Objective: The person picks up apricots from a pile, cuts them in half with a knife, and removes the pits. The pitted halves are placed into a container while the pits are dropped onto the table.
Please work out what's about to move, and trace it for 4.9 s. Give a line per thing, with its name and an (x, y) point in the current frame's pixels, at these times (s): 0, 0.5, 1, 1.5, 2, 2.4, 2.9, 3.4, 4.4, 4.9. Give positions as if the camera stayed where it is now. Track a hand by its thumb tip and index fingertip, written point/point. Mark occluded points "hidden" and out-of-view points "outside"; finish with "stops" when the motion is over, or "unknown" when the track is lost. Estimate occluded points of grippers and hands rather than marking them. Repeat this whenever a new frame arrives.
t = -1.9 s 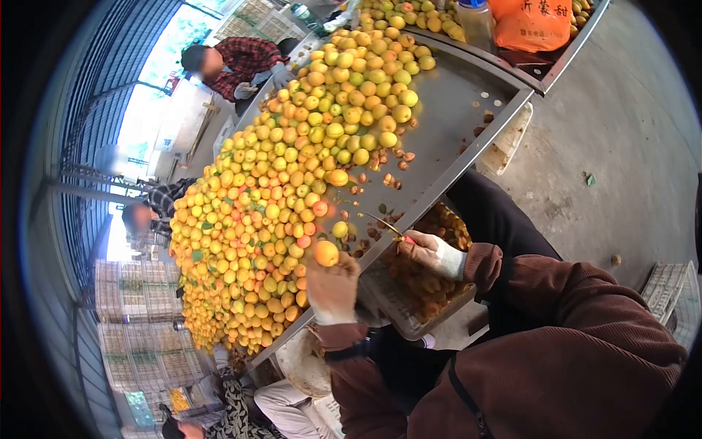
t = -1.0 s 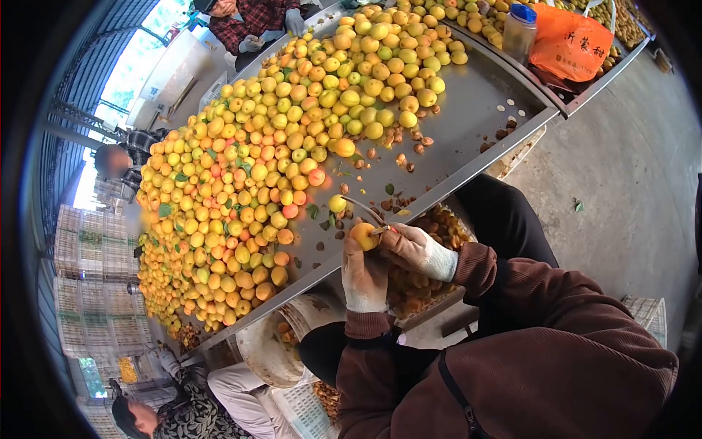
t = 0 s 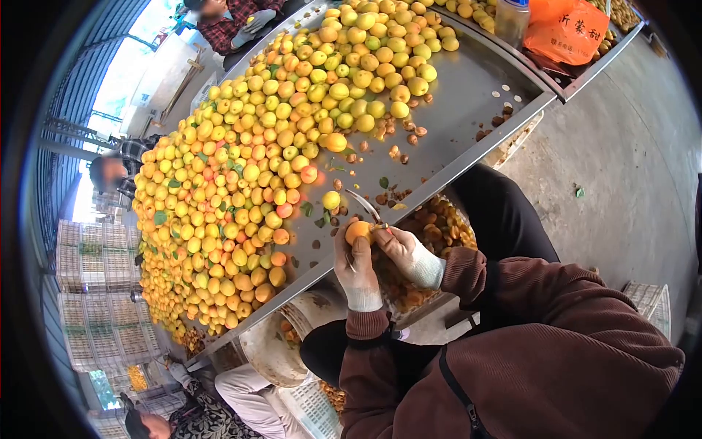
red-handled curved knife: (373, 213) (373, 206) (366, 210) (368, 221) (349, 226) (342, 241) (349, 239) (354, 242) (354, 241) (353, 246)
orange apricot: (359, 233) (336, 230) (349, 231) (352, 232) (331, 242) (313, 243) (329, 238) (330, 234) (327, 239) (333, 241)
left hand: (362, 235)/(354, 221) (333, 234)/(327, 218) (333, 237)/(343, 215) (349, 240)/(347, 223) (343, 239)/(316, 231) (296, 251)/(306, 227) (315, 248)/(325, 227) (313, 241)/(330, 228) (334, 241)/(320, 227) (318, 246)/(341, 234)
right hand: (376, 232)/(368, 238) (377, 222)/(383, 213) (371, 232)/(367, 231) (372, 242)/(369, 242) (353, 238)/(363, 234) (342, 255)/(352, 253) (351, 255)/(356, 247) (362, 257)/(361, 240) (355, 256)/(354, 246) (354, 260)/(357, 245)

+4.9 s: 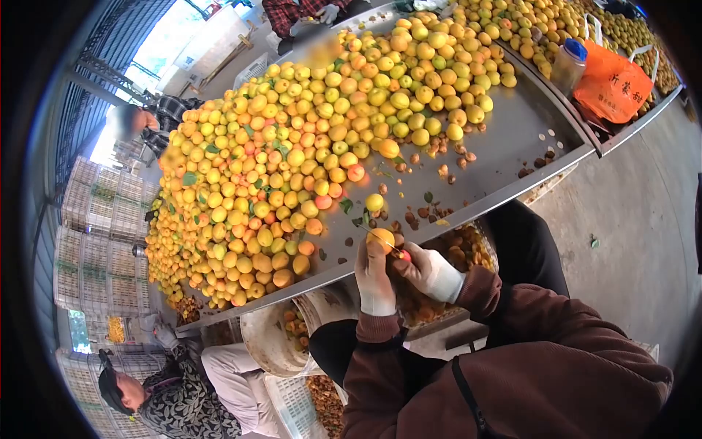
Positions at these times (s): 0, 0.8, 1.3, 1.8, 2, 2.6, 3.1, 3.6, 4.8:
red-handled curved knife: (396, 250) (412, 228) (410, 248) (445, 228) (446, 229) (411, 296) (418, 281) (428, 246) (436, 250)
orange apricot: (381, 240) (407, 249) (407, 267) (406, 285) (401, 288) hidden hidden hidden (419, 282)
left hand: (368, 242)/(387, 236) (394, 249)/(403, 235) (406, 258)/(411, 249) (387, 275)/(413, 279) (380, 273)/(407, 276) (399, 275)/(420, 272) (414, 272)/(425, 269) (419, 276)/(427, 260) (405, 261)/(422, 258)
right hand: (396, 263)/(398, 250) (411, 248)/(418, 234) (418, 261)/(426, 256) (438, 245)/(436, 248) (431, 239)/(434, 246) (387, 302)/(395, 298) (396, 296)/(398, 296) (400, 265)/(404, 266) (400, 265)/(410, 273)

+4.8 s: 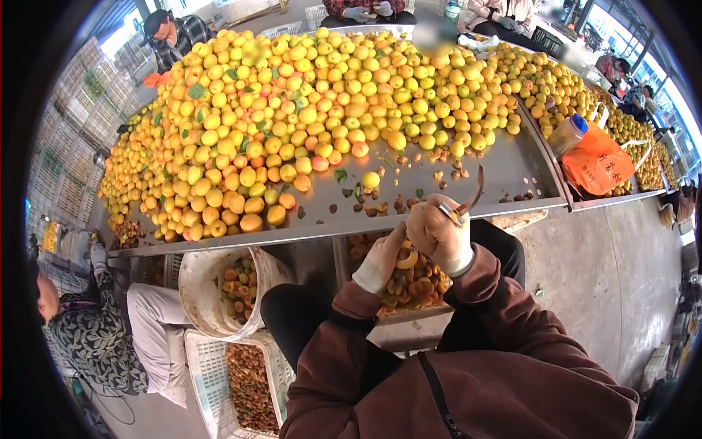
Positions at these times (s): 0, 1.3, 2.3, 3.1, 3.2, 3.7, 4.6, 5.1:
red-handled curved knife: (461, 209) (447, 189) (453, 176) (441, 192) (446, 200) (416, 218) (390, 221) (394, 233)
orange apricot: (407, 256) (405, 260) (406, 232) hidden hidden hidden hidden hidden
yellow-green apricot: (371, 180) (371, 180) (371, 180) (400, 189) (412, 209) (395, 229) (375, 229) (372, 223)
left hand: (402, 231)/(414, 235) (402, 235)/(412, 237) (405, 226)/(406, 221) (413, 192)/(407, 183) (432, 216)/(429, 208) (383, 223)/(400, 225) (387, 231)/(378, 220) (365, 222)/(372, 207)
right hand: (426, 214)/(429, 226) (427, 188)/(434, 212) (442, 186)/(438, 192) (448, 206)/(434, 203) (452, 217)/(435, 225) (421, 237)/(405, 245) (389, 235)/(398, 235) (393, 245)/(396, 243)

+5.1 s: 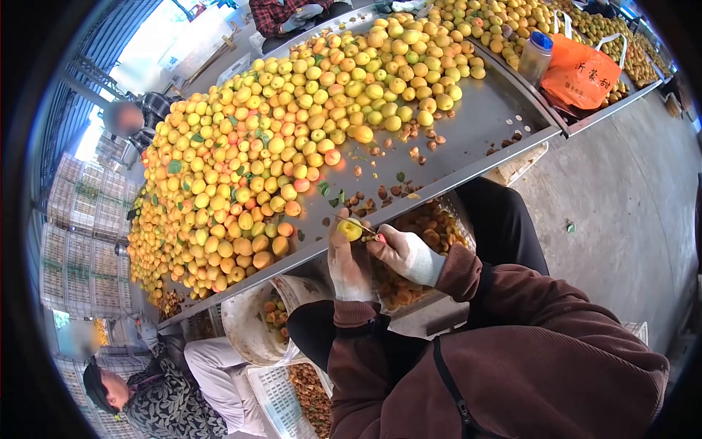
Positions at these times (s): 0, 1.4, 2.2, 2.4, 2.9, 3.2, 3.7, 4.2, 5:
red-handled curved knife: (370, 233) (366, 238) (364, 243) (374, 246) (372, 253) (385, 208) (390, 206) (384, 209) (374, 224)
left hand: (334, 234)/(344, 215) (334, 233)/(351, 218) (340, 233)/(356, 223) (337, 234)/(366, 230) (331, 238)/(365, 233) (371, 233)/(381, 224) (374, 234)/(378, 233) (370, 235)/(368, 227) (376, 237)/(382, 231)
right hand: (369, 246)/(377, 240) (367, 250)/(369, 236) (367, 253)/(371, 239) (373, 255)/(376, 242) (377, 261)/(383, 248) (381, 223)/(392, 220) (387, 218)/(384, 219) (380, 220)/(380, 223) (380, 235)/(386, 231)

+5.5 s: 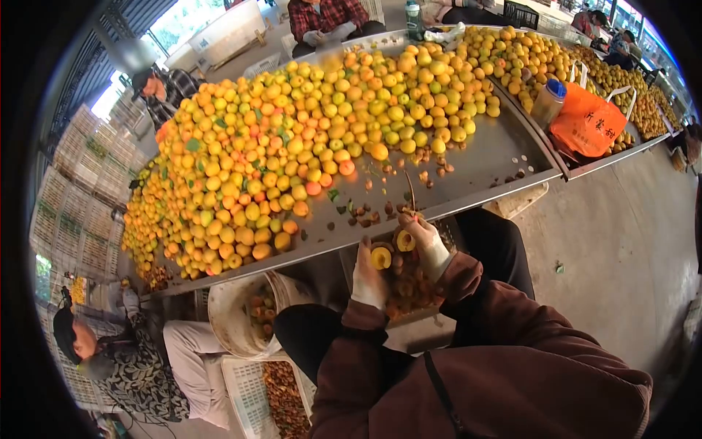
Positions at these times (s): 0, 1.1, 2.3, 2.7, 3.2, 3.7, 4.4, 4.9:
red-handled curved knife: (412, 202) (432, 210) (438, 179) (384, 256) (422, 164) (412, 177) (451, 150) (430, 164)
yellow-green apricot: (382, 257) (400, 254) (388, 247) (390, 252) (393, 258) hidden hidden hidden
yellow-orange apricot: (377, 151) (377, 151) (377, 151) (377, 151) (377, 151) (377, 151) (394, 143) (401, 187)
left hand: (374, 246)/(387, 244) (392, 249)/(402, 240) (377, 244)/(387, 238) (374, 247)/(379, 241) (384, 251)/(389, 248) (355, 197)/(356, 194) (391, 147)/(392, 135) (396, 184)/(404, 172)
right hand: (402, 219)/(396, 222) (401, 209)/(405, 217) (411, 190)/(413, 202) (387, 264)/(386, 241) (414, 179)/(413, 179) (412, 192)/(410, 201) (451, 155)/(440, 171) (427, 176)/(428, 171)

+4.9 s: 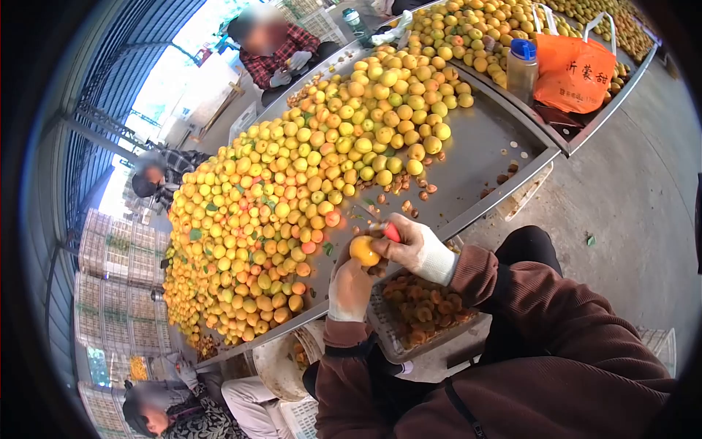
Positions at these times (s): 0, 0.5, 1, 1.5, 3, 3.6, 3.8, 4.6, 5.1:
red-handled curved knife: (381, 224) (366, 217) (349, 264) (346, 263) (348, 263) (350, 262) (345, 265) (345, 270) (350, 230)
yellow-orange apricot: (364, 250) (333, 251) (333, 264) (328, 262) (331, 255) (332, 254) (329, 256) (330, 260) (354, 256)
left hand: (354, 253)/(365, 232) (306, 261)/(334, 233) (313, 274)/(329, 249) (309, 270)/(326, 250) (318, 255)/(331, 242) (324, 258)/(327, 243) (321, 261)/(331, 244) (314, 259)/(343, 259) (353, 259)/(356, 246)
right hand: (377, 242)/(383, 230) (367, 236)/(368, 232) (349, 276)/(357, 274) (345, 274)/(354, 273) (348, 273)/(354, 267) (348, 276)/(353, 267) (350, 277)/(352, 262) (352, 280)/(360, 266) (347, 244)/(358, 240)

